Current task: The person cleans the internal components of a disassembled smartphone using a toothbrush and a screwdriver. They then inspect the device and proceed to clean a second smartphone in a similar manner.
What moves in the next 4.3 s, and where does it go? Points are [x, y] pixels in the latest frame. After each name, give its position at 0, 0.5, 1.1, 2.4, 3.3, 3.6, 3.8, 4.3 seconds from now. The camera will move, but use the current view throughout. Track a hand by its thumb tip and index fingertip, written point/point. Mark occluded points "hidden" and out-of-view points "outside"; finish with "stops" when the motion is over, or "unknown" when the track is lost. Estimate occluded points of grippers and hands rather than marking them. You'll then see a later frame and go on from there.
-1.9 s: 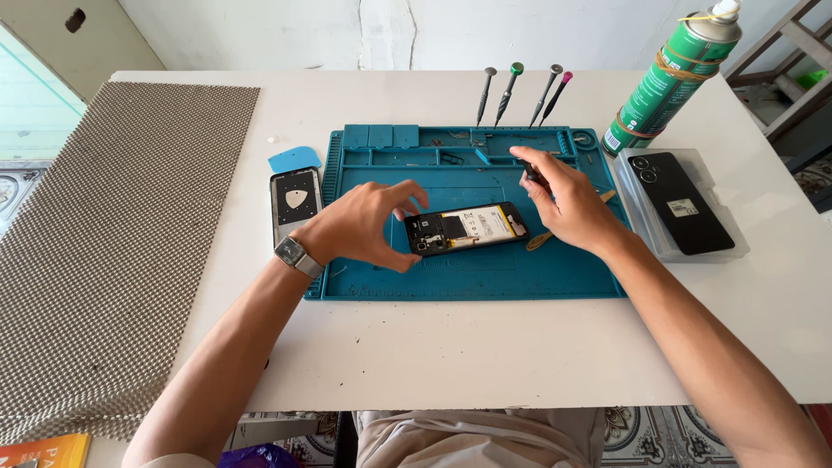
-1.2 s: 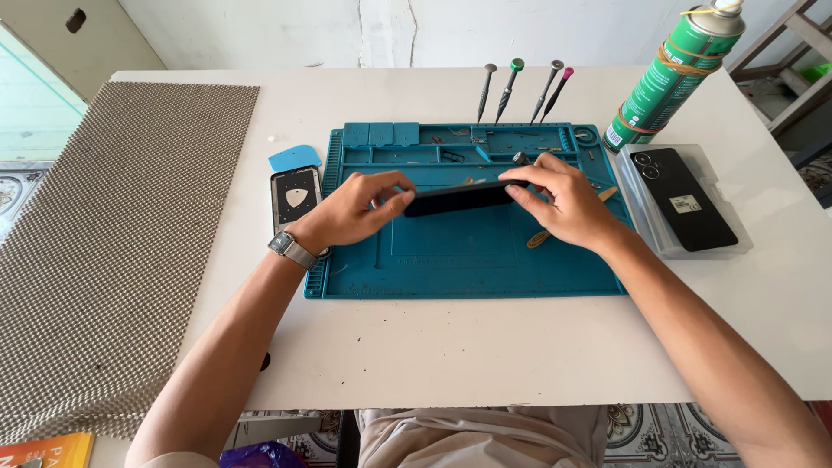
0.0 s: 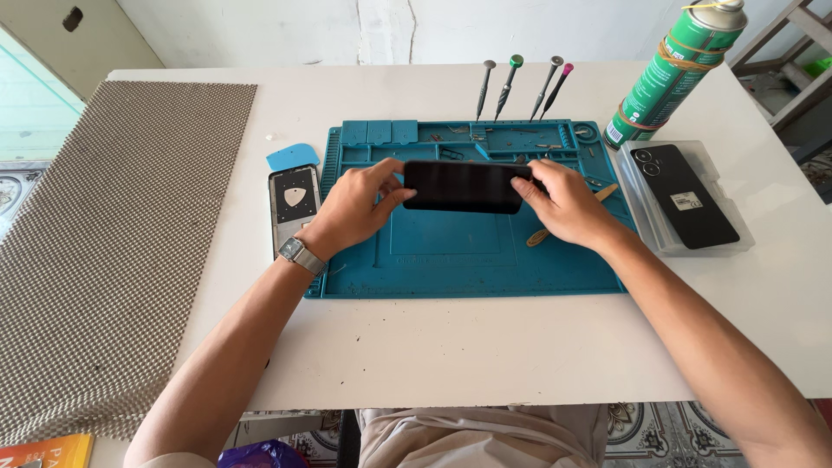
black phone with exposed battery: [465, 186] [476, 184] [470, 182] [444, 222] [448, 223] [448, 221] stops
dark precision screwdriver: hidden hidden hidden [501, 220] [495, 210] [490, 205] stops
left hand: [412, 193]/[403, 176] [433, 229]/[422, 141] [407, 214]/[414, 138] [395, 171]/[417, 165] [425, 198]/[429, 161] [448, 233]/[437, 153] [446, 238]/[437, 154] [451, 227]/[423, 165]
right hand: [513, 184]/[532, 194] [528, 169]/[541, 195] [522, 169]/[523, 215] [478, 261]/[480, 228] [473, 264]/[471, 215] [468, 269]/[467, 212] [466, 270]/[466, 214] [464, 265]/[472, 218]

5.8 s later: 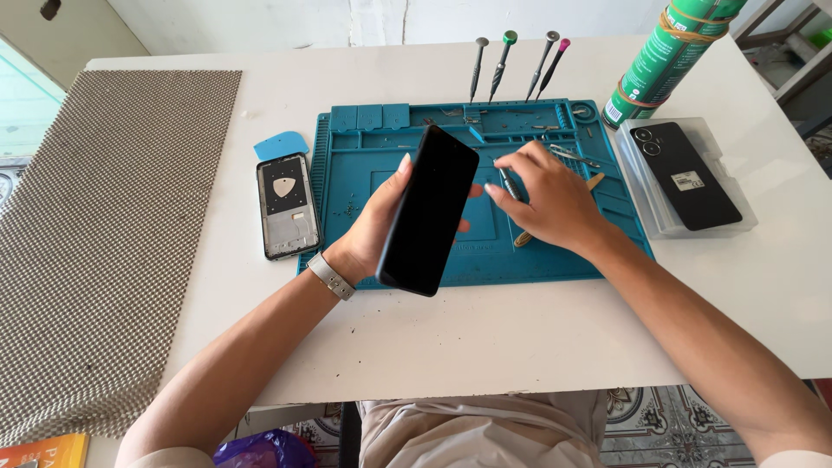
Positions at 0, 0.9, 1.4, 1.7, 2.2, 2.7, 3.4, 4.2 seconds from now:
black phone with exposed battery: [428, 211] [457, 253] [461, 255] [461, 255] [471, 258] stops
left hand: [403, 159]/[463, 164] [463, 226]/[480, 194] [465, 233]/[479, 195] [466, 231]/[477, 193] [482, 251]/[479, 193] stops
right hand: [491, 193]/[498, 169] [481, 215]/[476, 182] [482, 218]/[476, 182] [484, 218]/[476, 182] [500, 221]/[480, 178] [503, 225]/[487, 176] [503, 215]/[484, 175] [499, 205]/[480, 176]

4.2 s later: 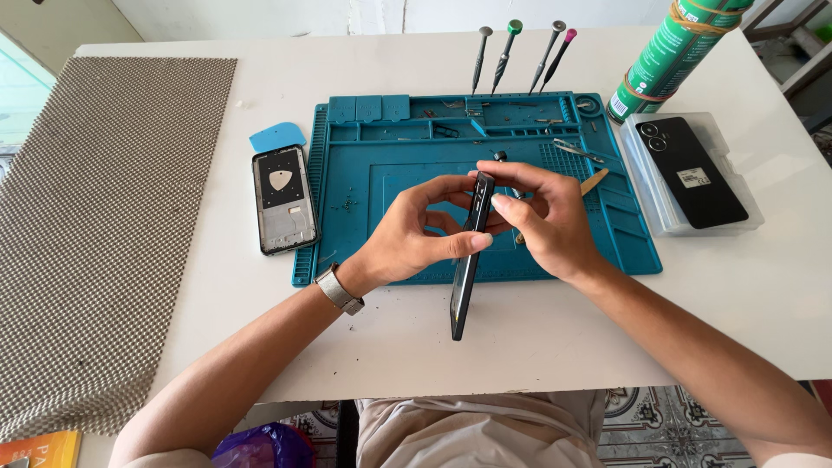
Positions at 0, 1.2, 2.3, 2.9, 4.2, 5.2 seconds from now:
black phone with exposed battery: [471, 255] [464, 253] [378, 151] [425, 176] [401, 167] [401, 158]
left hand: [480, 247]/[475, 183] [472, 234]/[465, 180] [357, 116]/[346, 130] [395, 160]/[384, 133] [365, 171]/[319, 132] [376, 177]/[351, 127]
right hand: [501, 199]/[481, 169] [486, 210]/[469, 170] [460, 219]/[464, 170] [467, 207]/[478, 158] [489, 202]/[503, 155] [531, 187]/[529, 165]

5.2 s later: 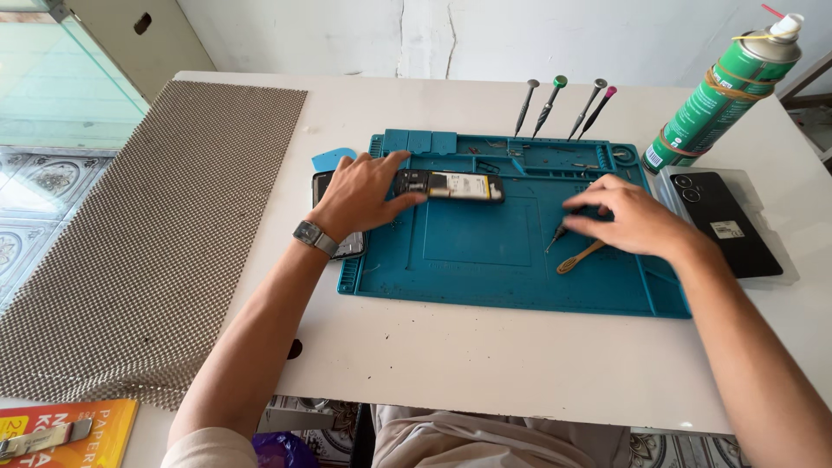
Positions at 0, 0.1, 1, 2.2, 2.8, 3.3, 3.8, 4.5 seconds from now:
black phone with exposed battery: [449, 186] [449, 179] [443, 183] [444, 189] [439, 189] [437, 190] [428, 192] [424, 192]
dark precision screwdriver: [564, 226] [564, 226] [407, 225] [397, 235] [395, 228] [404, 229] [402, 237] [419, 234]
left hand: [425, 201]/[406, 155] [420, 188]/[400, 157] [415, 190]/[392, 159] [416, 213]/[396, 163] [403, 215]/[408, 156] [411, 219]/[414, 161] [404, 222]/[406, 170] [401, 219]/[402, 167]
right hand: [571, 224]/[569, 203] [578, 238]/[569, 213] [443, 231]/[454, 229] [415, 243]/[427, 240] [431, 230]/[440, 231] [435, 233]/[443, 230] [436, 238]/[441, 231] [451, 232]/[449, 228]

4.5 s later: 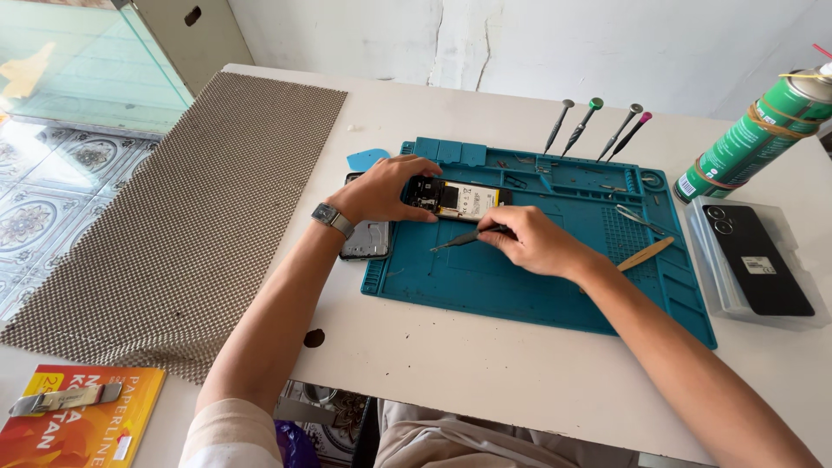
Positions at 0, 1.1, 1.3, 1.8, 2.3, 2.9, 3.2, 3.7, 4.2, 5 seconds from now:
dark precision screwdriver: [468, 238] [464, 214] [447, 200] [443, 203] [449, 202] [461, 204] [461, 205] [447, 208] [450, 215] [444, 205]
left hand: [433, 224]/[438, 173] [444, 226]/[446, 218] [432, 224]/[429, 213] [424, 224]/[419, 217] [424, 224]/[418, 218] [420, 224]/[417, 218] [423, 216]/[414, 208] [419, 207]/[418, 204] [405, 219]/[419, 217] [421, 225]/[419, 219]
right hand: [481, 241]/[480, 237] [471, 213]/[477, 215] [451, 195]/[467, 202] [450, 198]/[466, 204] [457, 198]/[475, 208] [471, 197]/[483, 204] [466, 200]/[479, 206] [456, 205]/[468, 210] [455, 211]/[465, 215] [451, 202]/[462, 207]

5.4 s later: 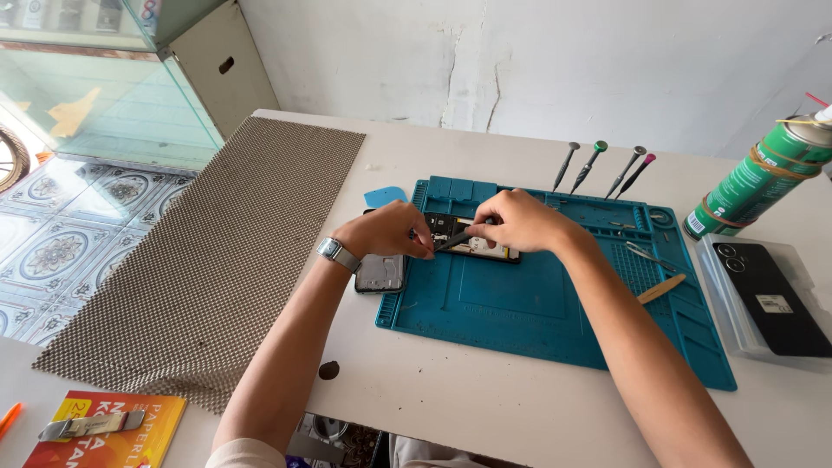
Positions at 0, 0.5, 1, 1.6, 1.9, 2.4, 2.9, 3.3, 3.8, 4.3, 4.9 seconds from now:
dark precision screwdriver: [459, 239] [466, 242] [462, 235] [461, 250] [456, 256] [456, 237] [535, 202] [596, 257] [612, 257] [615, 268] [613, 269]
opened phone with light green frame: [381, 255] [381, 255] [381, 255] [381, 255] [381, 255] [381, 255] [381, 255] [377, 248] [369, 236] [396, 208] [479, 232]
left hand: [430, 259]/[429, 249] [425, 247]/[428, 241] [433, 260]/[430, 252] [429, 241]/[430, 239] [427, 245]/[431, 244] [429, 259]/[427, 250] [397, 208]/[373, 218] [398, 244]/[366, 238] [397, 237]/[362, 237] [400, 189]/[404, 206] [469, 205]/[510, 215]
right hand: [469, 233]/[482, 240] [473, 237]/[486, 243] [469, 230]/[485, 240] [466, 248]/[475, 252] [460, 250]/[472, 255] [466, 232]/[480, 241] [556, 200]/[560, 209] [611, 255]/[609, 256] [627, 261]/[634, 270] [629, 273]/[640, 278] [626, 281]/[639, 281]

